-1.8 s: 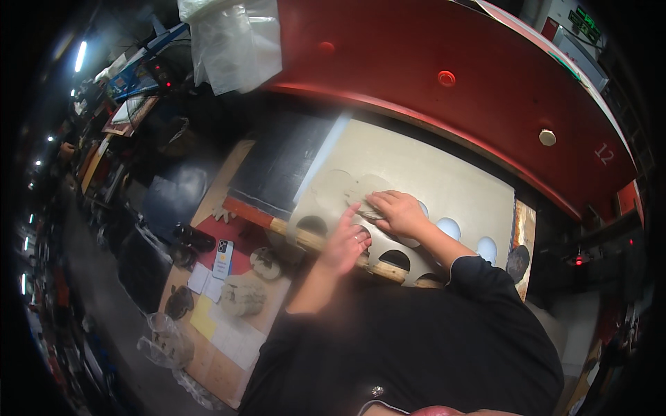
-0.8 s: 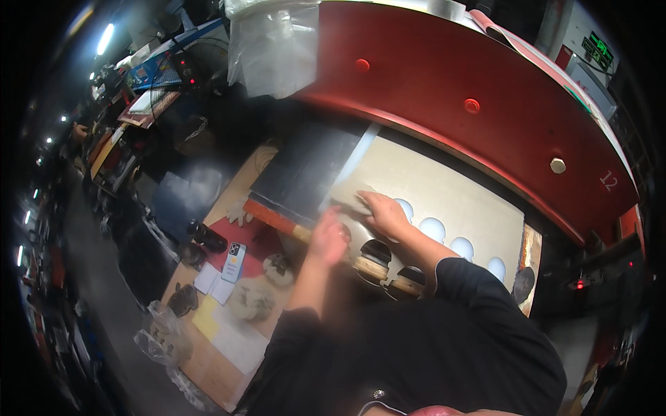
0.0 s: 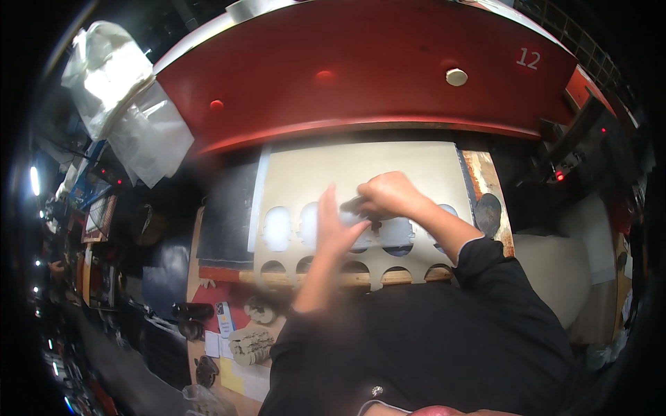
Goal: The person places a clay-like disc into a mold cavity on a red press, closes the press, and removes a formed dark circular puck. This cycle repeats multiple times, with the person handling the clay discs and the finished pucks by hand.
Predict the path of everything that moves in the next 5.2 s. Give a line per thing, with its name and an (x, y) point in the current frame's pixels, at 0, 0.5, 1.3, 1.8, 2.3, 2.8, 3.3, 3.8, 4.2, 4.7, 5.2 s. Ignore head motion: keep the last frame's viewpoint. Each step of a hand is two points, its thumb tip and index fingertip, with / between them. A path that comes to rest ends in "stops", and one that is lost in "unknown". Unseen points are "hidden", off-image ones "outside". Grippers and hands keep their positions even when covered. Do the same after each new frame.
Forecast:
stack of beige oval cut pieces: (359, 205) (364, 204) (368, 211) (371, 214) (372, 210) (369, 206) (373, 213) (380, 205) (373, 209) (365, 208) (363, 220)
left hand: (357, 218)/(332, 190) (352, 214)/(342, 201) (354, 201)/(352, 204) (352, 207)/(354, 208) (348, 194)/(355, 198) (368, 209)/(361, 200) (372, 213)/(360, 208) (374, 209)/(365, 206) (367, 210)/(360, 208) (359, 206)/(351, 204) (358, 215)/(352, 206)
right hand: (365, 206)/(371, 197) (372, 214)/(371, 191) (379, 191)/(380, 191) (385, 195)/(378, 200) (377, 209)/(376, 199) (381, 203)/(380, 192) (380, 209)/(388, 205) (380, 205)/(391, 204) (377, 208)/(388, 205) (372, 213)/(383, 210) (371, 219)/(365, 220)

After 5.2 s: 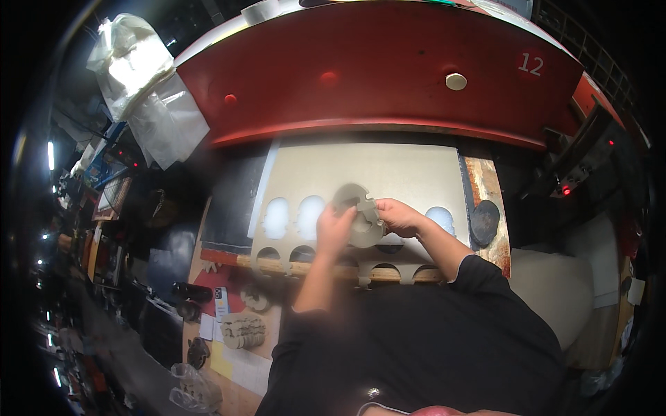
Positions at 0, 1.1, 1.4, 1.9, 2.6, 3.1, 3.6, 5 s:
large beige sheet with cut-out holes: (360, 179) (360, 179) (360, 179) (360, 179) (360, 179) (360, 179) (360, 179) (360, 196)
stack of beige oval cut pieces: (357, 215) (390, 224) (407, 222) (358, 222) (345, 230) (322, 236) (252, 235) (262, 298)
bunch of small beige offcuts: (368, 209) (403, 223) (415, 231) (534, 203) hidden hidden hidden hidden
left hand: (352, 210)/(349, 202) (384, 208)/(375, 216) (402, 222)/(388, 229) (338, 219)/(341, 220) (325, 228)/(328, 232) (308, 227)/(318, 229) (243, 232)/(248, 231) (260, 300)/(263, 299)
right hand: (364, 214)/(359, 216) (392, 229)/(390, 220) (403, 222)/(396, 217) (527, 211)/(529, 202) (528, 228)/(533, 228) (336, 247)/(333, 241) (256, 249)/(259, 242) (260, 251)/(262, 239)

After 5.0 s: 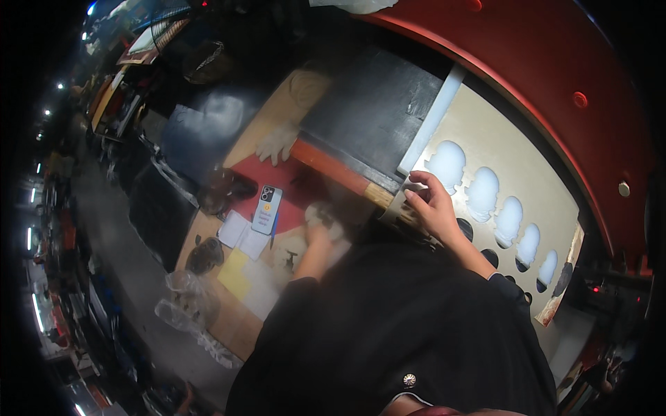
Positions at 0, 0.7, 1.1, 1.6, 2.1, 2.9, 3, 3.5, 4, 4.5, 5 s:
dark oval cutting die: (563, 280) (563, 280) (563, 280) (563, 280) (563, 280) (568, 272) (574, 267) (467, 156) (454, 151) (455, 155) (459, 162)
large beige sheet with cut-out holes: (505, 187) (501, 191) (496, 199) (494, 198) (501, 202) (504, 196) stops
left hand: (319, 221)/(320, 220) (410, 197)/(397, 171) (388, 217)/(385, 203) (389, 191)/(382, 169) (384, 188)/(380, 176) (411, 189)/(408, 160) (410, 190)/(410, 164) (413, 191)/(415, 166) stops
right hand: (407, 193)/(411, 176) (534, 270)/(547, 272) (533, 295)/(548, 300) (537, 292)/(545, 298) (539, 293)/(545, 303) (560, 267)/(573, 269) (567, 260)/(579, 264) (447, 168)/(470, 146) (438, 169)/(456, 131) (442, 167)/(459, 132) (460, 149)/(482, 130)

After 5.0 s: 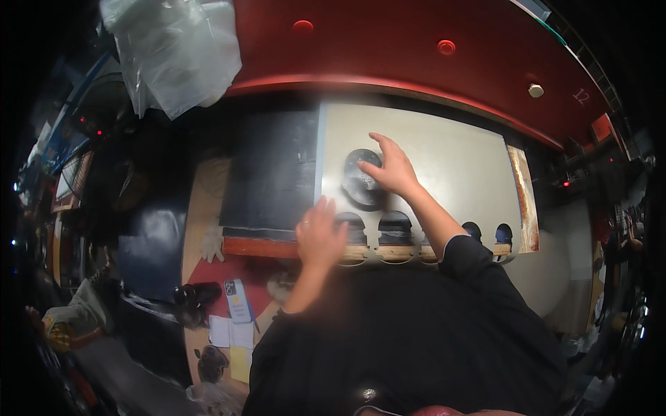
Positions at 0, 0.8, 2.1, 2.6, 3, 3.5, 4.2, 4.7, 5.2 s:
dark oval cutting die: (364, 178) (361, 177) (369, 107) (369, 107) (369, 107) (369, 107) (382, 152) (406, 171) (409, 173)
large beige sheet with cut-out holes: (425, 177) (425, 177) (420, 132) (430, 131) (430, 131) (424, 135) (452, 144) stops
black sliding press table with red edge: (272, 172) (272, 172) (270, 126) (275, 126) (275, 126) (280, 128) (277, 158) stops
left hand: (343, 225)/(332, 202) (342, 225)/(331, 203) (330, 146)/(316, 136) (326, 128)/(314, 120) (328, 127)/(315, 119) (327, 161)/(324, 140) (326, 236)/(323, 213) (327, 232)/(325, 209) (328, 229)/(325, 209)
right hand: (359, 167)/(371, 137) (351, 198)/(352, 158) (509, 111)/(509, 116) (489, 121)/(492, 125) (452, 148)/(455, 149) (425, 149)/(433, 144) (373, 171)/(381, 136) (396, 189)/(404, 157) (399, 187)/(410, 160)

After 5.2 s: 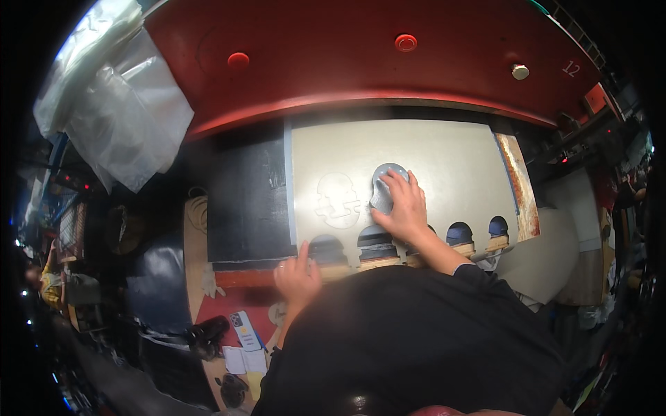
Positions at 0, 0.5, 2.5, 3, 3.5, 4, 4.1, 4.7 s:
dark oval cutting die: (388, 188) (382, 147) (391, 173) (435, 177) (440, 174) (439, 122) stops
large beige sheet with cut-out holes: (413, 168) (418, 152) (439, 161) (439, 161) (439, 161) (404, 144) (401, 140) (404, 131)
black sliding press table with red edge: (248, 201) (248, 179) (248, 199) (248, 199) (248, 199) (248, 171) (249, 165) (243, 163)
left hand: (312, 261)/(306, 242) (305, 210)/(300, 193) (306, 251)/(295, 251) (308, 257)/(298, 258) (306, 255)/(298, 258) (298, 208)/(289, 210) (300, 195)/(290, 197) (298, 160)/(287, 161)
right hand: (378, 208)/(386, 177) (489, 98)/(493, 98) (376, 197)/(381, 162) (421, 194)/(427, 163) (422, 197)/(430, 167) (516, 110)/(518, 114) (527, 94)/(526, 101) (485, 117)/(488, 124)

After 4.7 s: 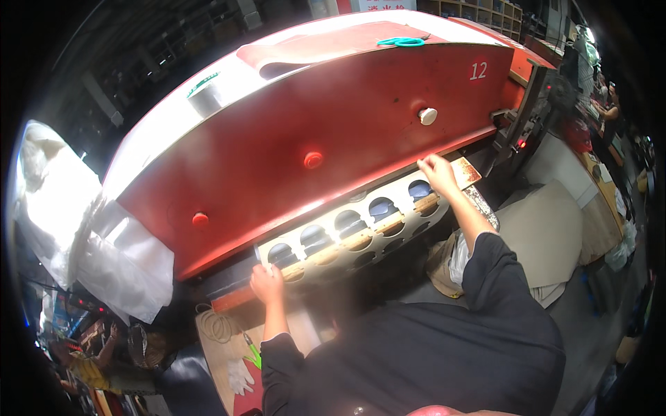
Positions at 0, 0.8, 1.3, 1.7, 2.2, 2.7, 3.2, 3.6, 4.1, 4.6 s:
dark oval cutting die: (358, 197) (361, 207) (381, 240) (420, 229) (416, 230) (416, 226) (415, 224) (393, 181) stops
large beige sheet with cut-out holes: (352, 210) (346, 233) (366, 247) (366, 247) (366, 247) (366, 247) (366, 247) (361, 244) (357, 208) (360, 210)
black sliding press table with red edge: (229, 281) (233, 285) (244, 306) (244, 306) (244, 306) (244, 306) (244, 306) (239, 305) (233, 277) (234, 278)
left hand: (273, 266)/(264, 270) (281, 301)/(273, 306) (298, 346)/(291, 352) (300, 347)/(292, 353) (299, 347)/(293, 353) (299, 343)/(292, 350) (297, 340)/(291, 347) (292, 313)/(285, 318) (275, 263)/(269, 269) (274, 266)/(269, 273)
right hand: (419, 161)/(425, 166) (361, 228)/(370, 197) (378, 258)/(382, 227) (417, 246)/(422, 214) (411, 249)/(416, 220) (411, 248)/(416, 217) (412, 240)/(419, 208) (452, 163)/(458, 160) (426, 102)/(430, 108) (409, 191)/(416, 194)

